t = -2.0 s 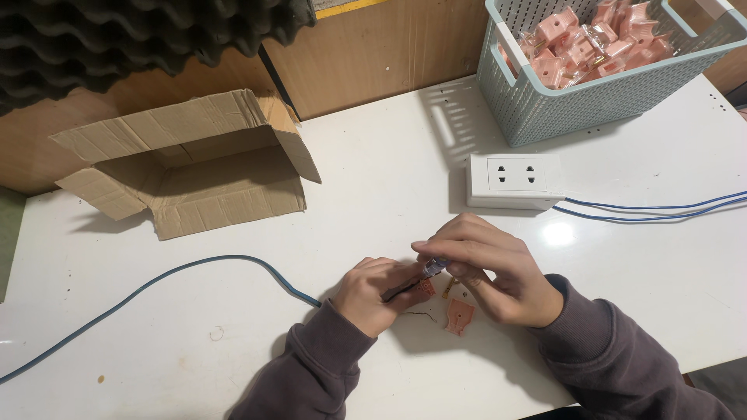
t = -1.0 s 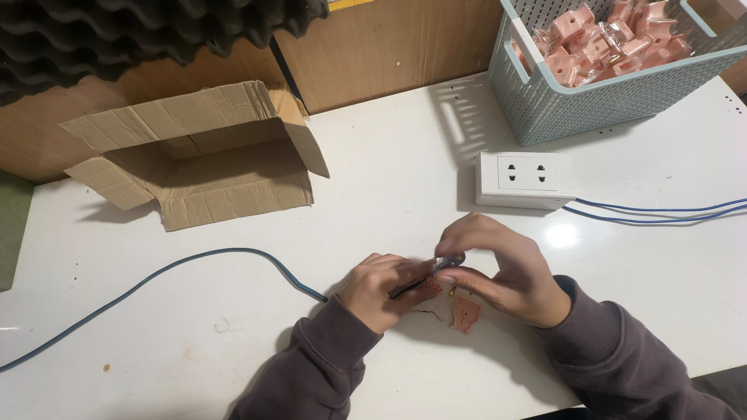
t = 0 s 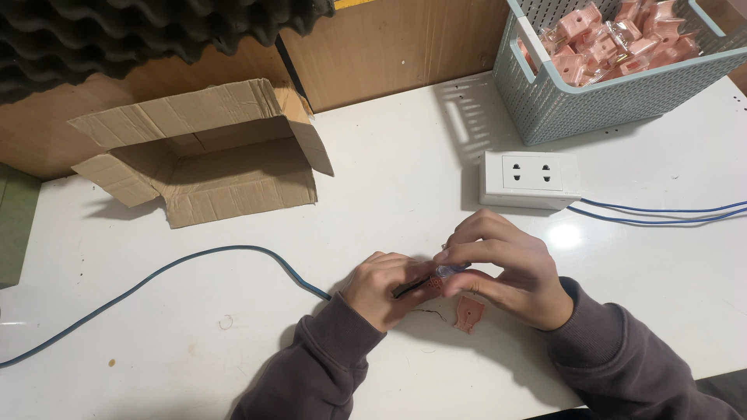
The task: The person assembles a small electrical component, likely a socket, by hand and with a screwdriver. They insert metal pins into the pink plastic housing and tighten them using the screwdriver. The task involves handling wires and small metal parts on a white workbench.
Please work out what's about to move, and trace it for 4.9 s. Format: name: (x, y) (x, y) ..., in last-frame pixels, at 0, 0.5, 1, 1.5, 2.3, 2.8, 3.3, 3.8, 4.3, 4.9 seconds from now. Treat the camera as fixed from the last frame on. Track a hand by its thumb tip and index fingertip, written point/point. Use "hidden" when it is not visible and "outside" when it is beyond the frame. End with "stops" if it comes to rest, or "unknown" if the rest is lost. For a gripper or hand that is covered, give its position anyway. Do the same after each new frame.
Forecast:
clear-handled screwdriver: (446, 271) (453, 260) (450, 263) (444, 261) (453, 262) (455, 264) (446, 261) (446, 259) (454, 255) (446, 269)
left hand: (441, 292)/(441, 272) (441, 291)/(443, 270) (441, 292)/(441, 271) (439, 286)/(435, 275) (437, 282)/(440, 267) (438, 291)/(435, 280) (438, 293)/(431, 241) (442, 297)/(430, 240) (441, 299)/(431, 240) (443, 297)/(435, 244)
right hand: (441, 287)/(442, 260) (446, 278)/(464, 248) (448, 274)/(456, 247) (469, 253)/(436, 244) (467, 264)/(450, 203) (472, 267)/(444, 254) (476, 251)/(439, 245) (453, 255)/(442, 238) (444, 264)/(466, 245) (449, 274)/(437, 255)

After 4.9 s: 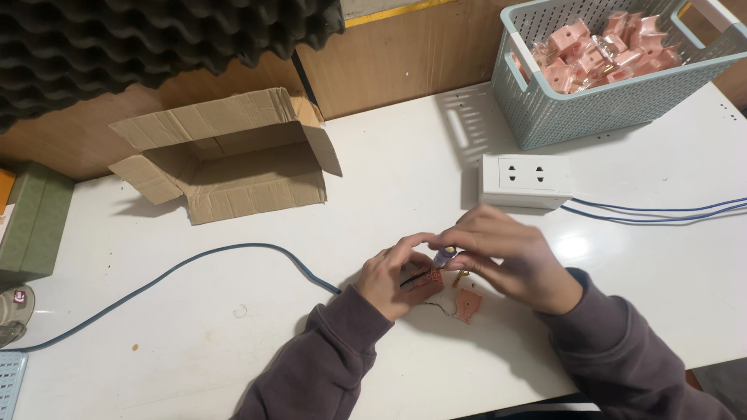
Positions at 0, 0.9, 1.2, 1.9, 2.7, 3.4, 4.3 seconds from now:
clear-handled screwdriver: (444, 257) (468, 233) hidden hidden hidden hidden (505, 245)
pink plug housing base: (428, 282) (429, 282) (431, 278) (441, 269) (441, 272) (435, 272) (427, 267)
left hand: (443, 289)/(436, 240) (444, 291)/(432, 244) (442, 299)/(431, 239) (430, 270)/(425, 242) (435, 282)/(435, 254) (427, 285)/(432, 252) (437, 273)/(430, 243)
right hand: (446, 261)/(435, 244) (480, 218)/(472, 199) (463, 254)/(458, 240) (461, 252)/(447, 244) (458, 260)/(451, 250) (466, 250)/(445, 244) (462, 260)/(448, 251)

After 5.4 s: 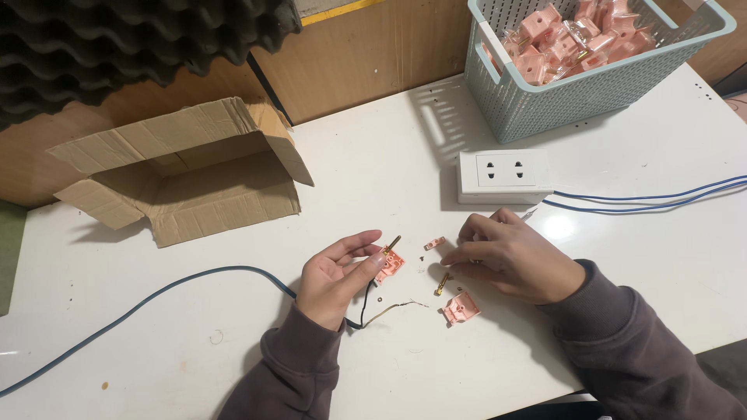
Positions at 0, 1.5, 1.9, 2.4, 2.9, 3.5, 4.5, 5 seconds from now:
pink plug housing base: (389, 264) (381, 252) (385, 253) (372, 247) (371, 247) (391, 258) (414, 276) (415, 275)
brass plug pin: (392, 244) (380, 236) (385, 236) (368, 232) (368, 232) (392, 241) (420, 259) (421, 260)
left hand: (379, 261)/(374, 238) (376, 267)/(363, 231) (381, 269)/(368, 233) (368, 261)/(356, 228) (367, 261)/(357, 229) (384, 272)/(374, 237) (408, 284)/(399, 251) (408, 287)/(401, 254)
right hand: (456, 269)/(448, 265) (479, 268)/(465, 239) (457, 324)/(445, 278) (466, 314)/(462, 275) (470, 314)/(469, 278) (458, 272)/(450, 268) (446, 272)/(440, 267) (445, 271)/(439, 267)

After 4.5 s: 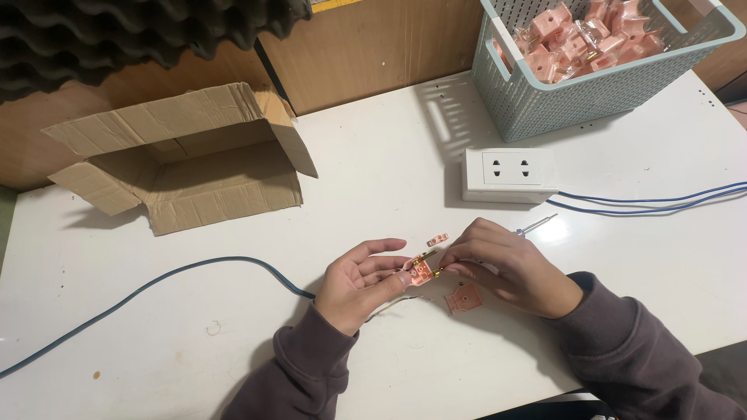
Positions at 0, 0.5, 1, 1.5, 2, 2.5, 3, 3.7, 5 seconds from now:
left hand: (412, 280)/(402, 247) (412, 283)/(404, 250) (410, 276)/(407, 249) (440, 298)/(430, 270) (434, 288)/(426, 284) (433, 284)/(428, 275) (436, 286)/(427, 281) (433, 286)/(429, 283) (429, 282)/(425, 279)
right hand: (450, 269)/(444, 264) (449, 268)/(443, 264) (456, 265)/(444, 265) (454, 272)/(442, 267) (452, 279)/(437, 272) (449, 288)/(438, 271) (454, 280)/(439, 274) (454, 278)/(445, 276) (447, 286)/(435, 272)

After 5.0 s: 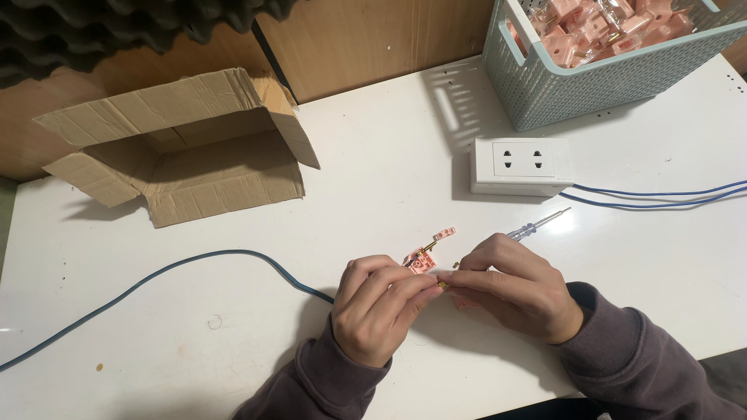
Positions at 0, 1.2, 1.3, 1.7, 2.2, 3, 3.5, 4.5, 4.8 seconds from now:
brass plug pin: (444, 285) (443, 285) (443, 284) (467, 259) (449, 278) (447, 279) (445, 278) (442, 287) (441, 290)
left hand: (435, 281)/(430, 278) (429, 280)/(432, 281) (432, 278)/(430, 271) (431, 283)/(424, 290) (431, 283)/(434, 278) (434, 281)/(432, 283) (435, 280)/(433, 282) (408, 275)/(416, 249) (407, 274)/(410, 245)
right hand: (454, 284)/(442, 271) (454, 288)/(449, 284) (454, 287)/(450, 281) (475, 262)/(472, 256) (460, 282)/(457, 271) (459, 284)/(459, 273) (456, 285)/(455, 274) (441, 294)/(434, 286) (445, 287)/(440, 273)

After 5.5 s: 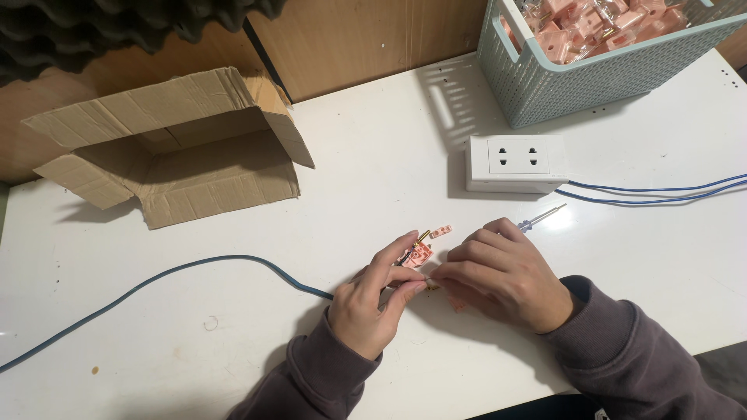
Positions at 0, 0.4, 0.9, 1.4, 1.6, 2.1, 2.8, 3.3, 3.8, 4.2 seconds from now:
left hand: (418, 281)/(411, 238) (415, 283)/(422, 259) (416, 286)/(414, 253) (419, 288)/(414, 249) (414, 284)/(416, 254) (418, 278)/(419, 277) (428, 285)/(430, 280) (424, 278)/(425, 276) (420, 277)/(425, 275) (430, 289)/(432, 291)
right hand: (439, 279)/(440, 270) (446, 268)/(444, 262) (456, 259)/(451, 256) (441, 289)/(432, 272) (443, 269)/(444, 264) (444, 267)/(449, 264) (446, 262)/(453, 261) (445, 277)/(436, 267) (451, 285)/(432, 265) (449, 286)/(431, 273)

